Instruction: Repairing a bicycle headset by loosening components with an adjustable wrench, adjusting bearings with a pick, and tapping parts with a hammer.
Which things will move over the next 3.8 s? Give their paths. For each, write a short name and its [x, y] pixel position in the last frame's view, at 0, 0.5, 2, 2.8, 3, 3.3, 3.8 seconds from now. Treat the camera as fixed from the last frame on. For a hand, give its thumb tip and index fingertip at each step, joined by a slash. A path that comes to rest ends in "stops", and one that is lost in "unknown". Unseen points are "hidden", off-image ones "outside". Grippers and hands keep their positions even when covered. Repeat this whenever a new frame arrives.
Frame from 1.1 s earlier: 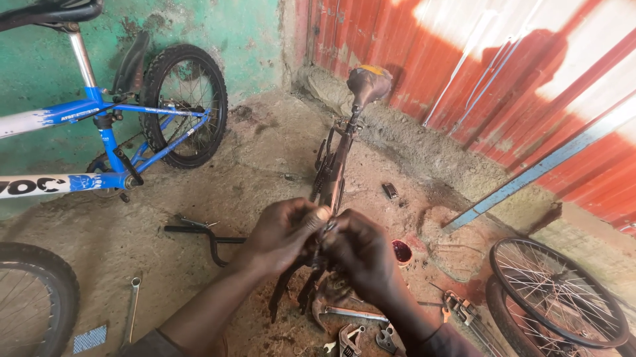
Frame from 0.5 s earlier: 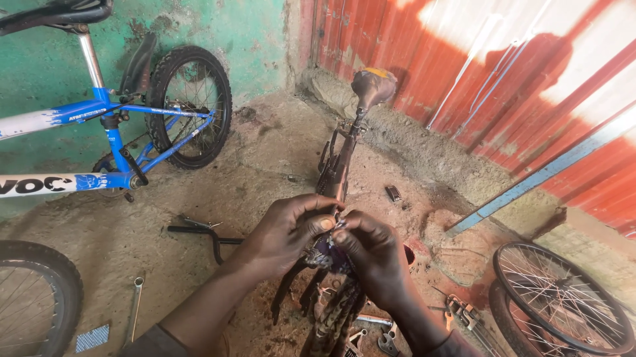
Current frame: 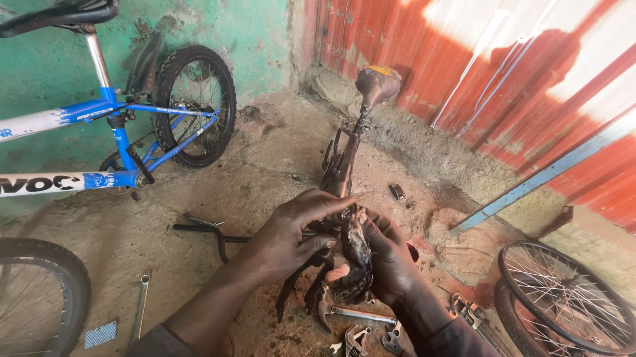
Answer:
dirty patterned rag: [354, 266] [340, 303] [348, 278] stops
round metal headset cup: hidden [323, 212] hidden [336, 216] [336, 210] hidden hidden
left hand: [332, 244]/[358, 198] [332, 237]/[335, 207] [346, 223]/[344, 206] [343, 225]/[343, 199] [341, 218]/[339, 192] [347, 233]/[346, 199] [350, 240]/[359, 203]
right hand: [361, 222]/[348, 214] [359, 221]/[355, 228] [345, 220]/[353, 230] [352, 217]/[355, 218] [345, 217]/[344, 214] [345, 225]/[349, 220] [348, 226]/[352, 221]

